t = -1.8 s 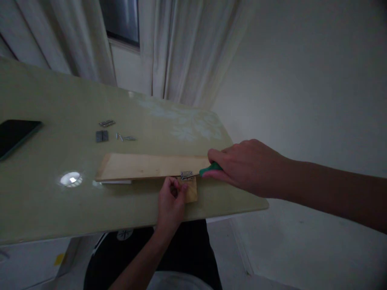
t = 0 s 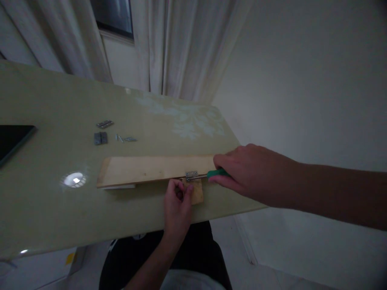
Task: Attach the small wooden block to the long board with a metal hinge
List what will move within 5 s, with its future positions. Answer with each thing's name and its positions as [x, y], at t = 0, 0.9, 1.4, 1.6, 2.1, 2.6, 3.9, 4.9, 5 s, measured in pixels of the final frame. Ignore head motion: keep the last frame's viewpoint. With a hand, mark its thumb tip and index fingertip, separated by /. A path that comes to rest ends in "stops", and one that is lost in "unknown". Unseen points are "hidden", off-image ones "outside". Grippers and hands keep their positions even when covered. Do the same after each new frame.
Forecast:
green-handled screwdriver: [213, 173] [214, 175] [216, 173] [213, 175] [210, 178] [214, 180] [215, 181] [216, 178] [215, 176]
left hand: [192, 185]/[183, 191] [192, 185]/[182, 192] [192, 185]/[183, 191] [192, 185]/[184, 190] [192, 185]/[182, 181] [191, 185]/[183, 185] stops
right hand: [217, 176]/[224, 173] [217, 176]/[227, 174] [218, 174]/[226, 172] [226, 178]/[224, 179] [225, 180]/[223, 182] [219, 185]/[220, 180] [215, 185]/[223, 167] [219, 182]/[226, 162] [220, 183]/[222, 159]

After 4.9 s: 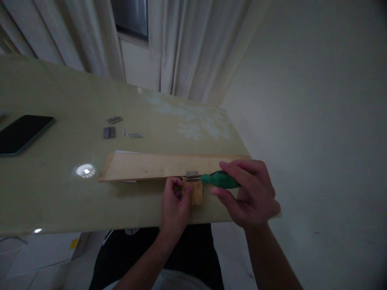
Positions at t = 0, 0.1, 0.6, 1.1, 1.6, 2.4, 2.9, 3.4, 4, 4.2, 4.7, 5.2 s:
green-handled screwdriver: [215, 179] [214, 177] [213, 178] [211, 178] [210, 178] [213, 180] [234, 171] [201, 197] [202, 192] [203, 192] [202, 197] [203, 196]
small wooden block: [195, 193] [195, 193] [195, 192] [195, 192] [195, 192] [194, 193] [192, 192] [183, 196] stops
left hand: [193, 184]/[182, 186] [192, 184]/[182, 186] [193, 185]/[182, 187] [193, 185]/[182, 186] [193, 185]/[182, 187] [193, 185]/[180, 187] [189, 185]/[180, 186] [177, 191]/[171, 186] [180, 169]/[182, 158] stops
right hand: [218, 184]/[225, 163] [219, 185]/[222, 159] [216, 184]/[222, 164] [217, 188]/[216, 166] [214, 187]/[215, 168] [211, 191]/[216, 170] [226, 169]/[220, 165] [186, 192]/[186, 195] [187, 187]/[187, 191] stops

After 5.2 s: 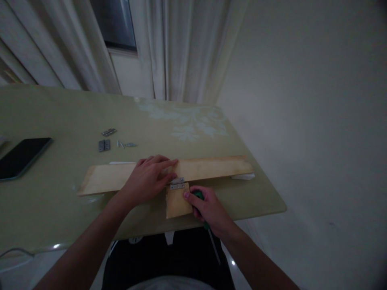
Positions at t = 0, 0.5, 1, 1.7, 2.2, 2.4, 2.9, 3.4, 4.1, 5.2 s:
green-handled screwdriver: [200, 198] [208, 206] [213, 223] [209, 225] [210, 223] [210, 224] [214, 214] [208, 196] [199, 198] [200, 187]
small silver screw: hidden hidden hidden hidden [185, 205] [187, 212] [192, 202] [189, 186] [184, 187] [182, 186]
left hand: [174, 174]/[177, 162] [137, 146]/[138, 142] [133, 151]/[135, 151] [134, 143]/[134, 145] [184, 207]/[179, 208] [185, 210]/[180, 211] [167, 202]/[157, 197] [179, 192]/[178, 192] stops
right hand: [183, 191]/[185, 195] [192, 202]/[190, 197] [216, 192]/[213, 188] [194, 195]/[193, 199] [188, 217]/[188, 215] [190, 214]/[191, 210] [197, 203]/[195, 203] [193, 189]/[191, 190] [187, 191]/[183, 192] [182, 185]/[185, 183]

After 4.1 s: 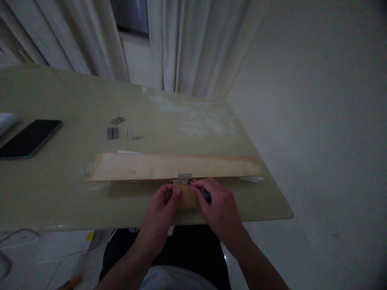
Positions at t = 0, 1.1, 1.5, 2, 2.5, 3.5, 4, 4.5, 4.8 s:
green-handled screwdriver: [206, 196] [208, 185] [233, 186] [230, 170] [219, 172] [217, 180] [218, 185] [215, 179] [219, 182]
right hand: [195, 187]/[190, 188] [190, 181]/[192, 179] [249, 173]/[258, 164] [253, 154]/[254, 153] [229, 183]/[216, 155] [221, 192]/[214, 165] [227, 194]/[221, 168] [229, 188]/[216, 166] [228, 189]/[220, 169]

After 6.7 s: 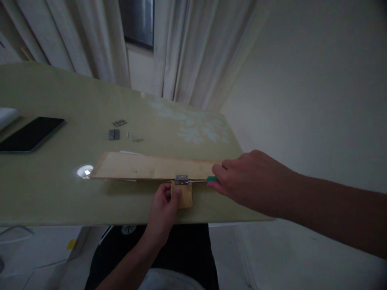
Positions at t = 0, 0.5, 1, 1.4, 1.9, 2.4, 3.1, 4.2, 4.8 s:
green-handled screwdriver: [211, 180] [203, 180] [203, 181] [200, 182] [199, 181] [199, 182] [205, 183] [203, 180] [208, 182]
right hand: [214, 177]/[223, 178] [215, 183]/[219, 185] [211, 192]/[220, 193] [209, 192]/[215, 194] [208, 188]/[214, 190] [211, 183]/[219, 182] [210, 194]/[219, 193] [213, 185]/[215, 187] [204, 190]/[207, 179]

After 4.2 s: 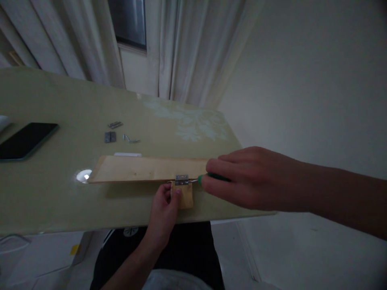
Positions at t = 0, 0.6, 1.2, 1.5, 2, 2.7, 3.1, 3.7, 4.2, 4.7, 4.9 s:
green-handled screwdriver: [201, 179] [206, 181] [212, 179] [210, 178] [209, 176] [206, 184] [204, 186] [207, 184] [200, 185] [199, 178] [199, 180]
right hand: [211, 183]/[214, 185] [202, 189]/[205, 178] [209, 180]/[217, 164] [206, 186]/[215, 163] [208, 184]/[208, 161] [214, 191]/[217, 188] [215, 189]/[217, 191] [215, 189]/[221, 192] [213, 189]/[217, 189] [208, 176]/[212, 169] [209, 184]/[213, 185]

